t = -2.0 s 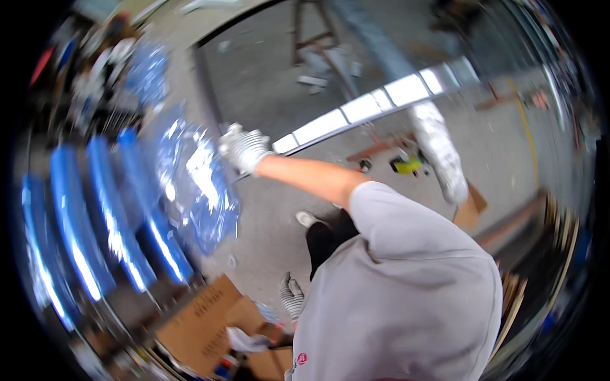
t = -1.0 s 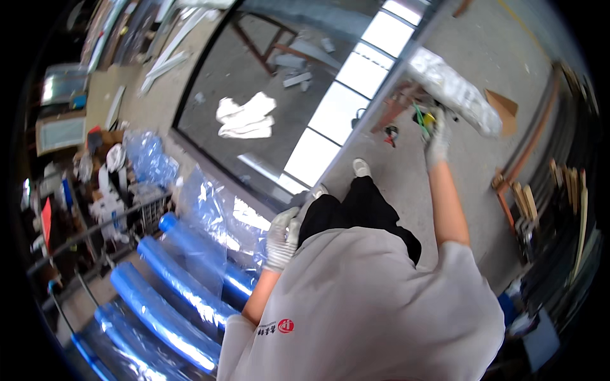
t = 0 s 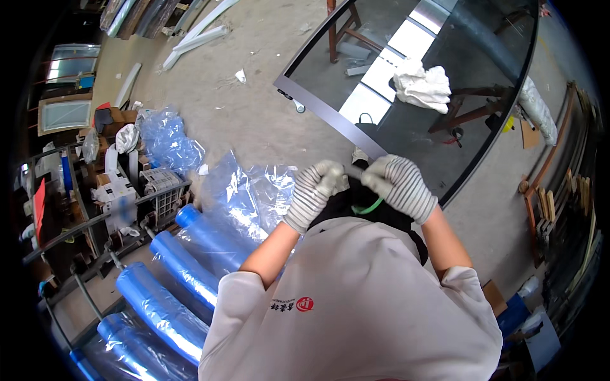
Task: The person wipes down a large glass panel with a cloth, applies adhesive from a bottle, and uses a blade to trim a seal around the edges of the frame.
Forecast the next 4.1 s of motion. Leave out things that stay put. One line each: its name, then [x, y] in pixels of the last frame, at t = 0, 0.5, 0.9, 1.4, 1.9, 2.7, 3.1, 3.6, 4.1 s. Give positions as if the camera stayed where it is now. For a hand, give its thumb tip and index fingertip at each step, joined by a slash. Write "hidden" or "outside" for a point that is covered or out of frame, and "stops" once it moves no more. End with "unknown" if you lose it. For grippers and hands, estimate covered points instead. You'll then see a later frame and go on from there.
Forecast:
metal scraper blade with green cord: [356, 173] [315, 72] [309, 75] [306, 77] [307, 91] [304, 86] [303, 88] [301, 87] [313, 77]
left hand: [338, 168]/[343, 174] [277, 134]/[287, 138] [253, 106]/[264, 111] [271, 100]/[278, 107] [267, 101]/[276, 106] [270, 106]/[279, 111] [273, 105]/[282, 111] [278, 98]/[285, 106] [278, 95]/[279, 95]
right hand: [367, 177]/[369, 177] [311, 74]/[311, 72] [306, 72]/[308, 75] [315, 79]/[313, 72] [316, 91]/[311, 77] [311, 91]/[313, 84] [314, 91]/[318, 92] [312, 92]/[317, 92] [317, 80]/[327, 86]

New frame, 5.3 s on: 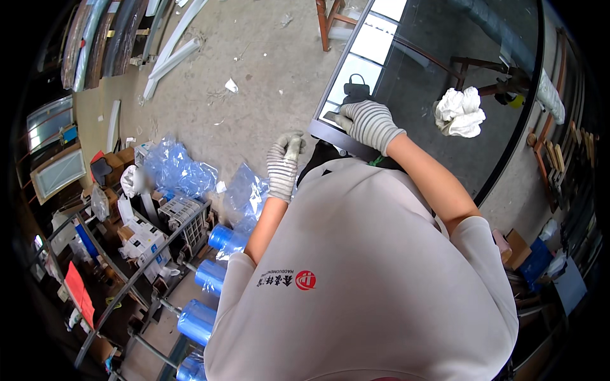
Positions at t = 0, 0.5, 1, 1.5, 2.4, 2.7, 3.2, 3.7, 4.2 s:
white wiping cloth: [459, 112] [459, 112] [459, 112] [459, 112] [459, 112] [459, 112] [464, 110] [432, 76] [461, 88]
metal scraper blade with green cord: [333, 117] [331, 119] [329, 120] [337, 114] [399, 158] [414, 195] [445, 189] stops
left hand: [297, 136]/[303, 135] [301, 137]/[306, 136] [301, 138]/[307, 138] [303, 138]/[306, 137] [342, 140]/[349, 120] [375, 170]/[390, 157] [446, 160]/[469, 143] [423, 86]/[444, 76] [450, 88]/[465, 85]
right hand: [339, 119]/[351, 122] [330, 120]/[337, 116] [333, 119]/[343, 118] [344, 120]/[335, 113] [411, 168]/[401, 166] [406, 199]/[400, 209] [446, 184]/[449, 191] stops

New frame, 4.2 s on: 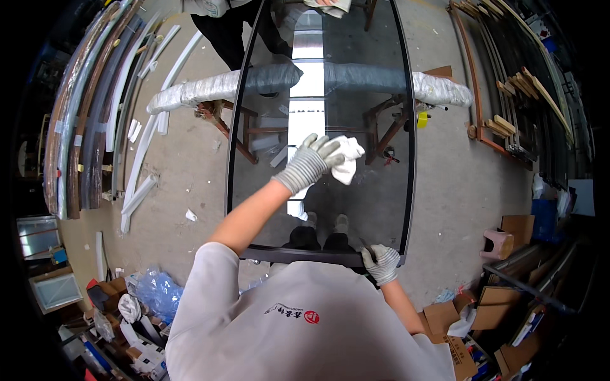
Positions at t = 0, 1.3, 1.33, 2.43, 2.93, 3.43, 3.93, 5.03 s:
white wiping cloth: [344, 157] [321, 65] [322, 66] [339, 218] [382, 288] [328, 230] [376, 201] [359, 242]
metal scraper blade with green cord: [367, 248] [367, 247] [367, 246] [362, 244] [404, 289] [429, 268] [425, 279] [445, 213]
left hand: [328, 166]/[340, 155] [314, 71]/[325, 63] [314, 74]/[325, 64] [333, 231]/[348, 215] [393, 311]/[401, 276] [344, 240]/[345, 227] [384, 218]/[391, 209] [380, 251]/[381, 243]
right hand: [364, 249]/[369, 252] [363, 249]/[369, 252] [364, 248]/[369, 251] [357, 248]/[365, 243] [392, 298]/[398, 290] [422, 275]/[421, 274] [418, 282]/[418, 285] [440, 220]/[440, 222]

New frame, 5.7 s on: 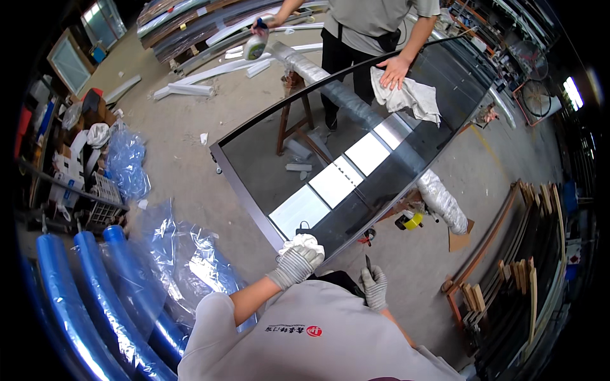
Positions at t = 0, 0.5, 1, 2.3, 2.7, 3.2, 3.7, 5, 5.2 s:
white wiping cloth: [303, 247] [303, 231] [325, 247] [297, 265] [288, 262] [230, 220] [292, 256] [255, 258] [251, 266]
metal scraper blade with green cord: [369, 266] [386, 202] [345, 130] [382, 179] [375, 185] [373, 183] [374, 183] [471, 141] [431, 145]
left hand: [315, 263]/[316, 255] [315, 235]/[311, 226] [311, 222]/[317, 226] [282, 243]/[291, 247] [264, 241]/[288, 244] [207, 212]/[232, 203] [269, 231]/[296, 240] [227, 241]/[256, 239] [223, 254]/[247, 247]
right hand: [363, 269]/[363, 276] [384, 211]/[380, 217] [347, 139]/[344, 142] [377, 186]/[380, 190] [375, 187]/[378, 189] [372, 186]/[375, 189] [374, 187]/[377, 189] [468, 144]/[466, 144] [430, 154]/[426, 156]

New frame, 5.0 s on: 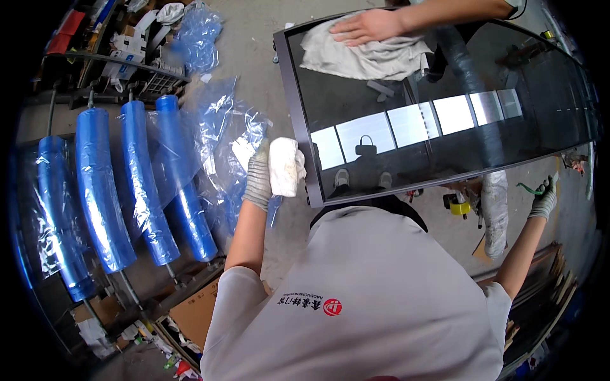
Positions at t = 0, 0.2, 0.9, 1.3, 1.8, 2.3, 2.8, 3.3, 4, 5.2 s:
white wiping cloth: [285, 167] [279, 172] [287, 69] [275, 44] [292, 84] [317, 140] [321, 177] [347, 129] [386, 170] [361, 129]
metal scraper blade with green cord: [555, 178] [521, 150] [430, 155] [445, 149] [448, 151] [442, 153] [440, 152] [449, 209] [472, 212] hidden
left hand: [263, 138]/[294, 146] [254, 150]/[283, 151] [286, 85]/[290, 74] [273, 55]/[275, 46] [297, 103]/[303, 94] [313, 151]/[320, 144] [324, 187]/[329, 166] [348, 143]/[359, 131] [387, 172]/[386, 156] [254, 216]/[252, 208]
right hand: [551, 177]/[549, 176] [516, 158]/[511, 157] [432, 165]/[433, 163] [445, 154]/[445, 154] [445, 159]/[445, 157] [441, 159]/[443, 157] [438, 160]/[439, 159] [444, 214]/[439, 214] [471, 213]/[474, 209] [425, 182]/[447, 182]

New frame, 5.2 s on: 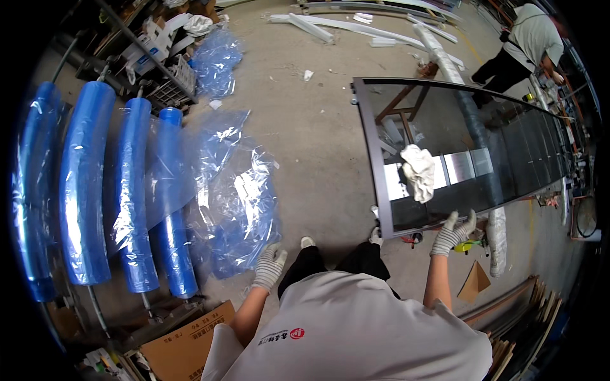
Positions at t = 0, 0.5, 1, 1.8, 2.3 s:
left hand: [286, 251]/[282, 243] [278, 178]/[278, 172] [198, 156]/[200, 160] [241, 22]/[242, 23] [204, 31]/[203, 35]
right hand: [455, 214]/[471, 213] [369, 160]/[385, 139] [380, 105]/[385, 115] [365, 19]/[380, 28] outside

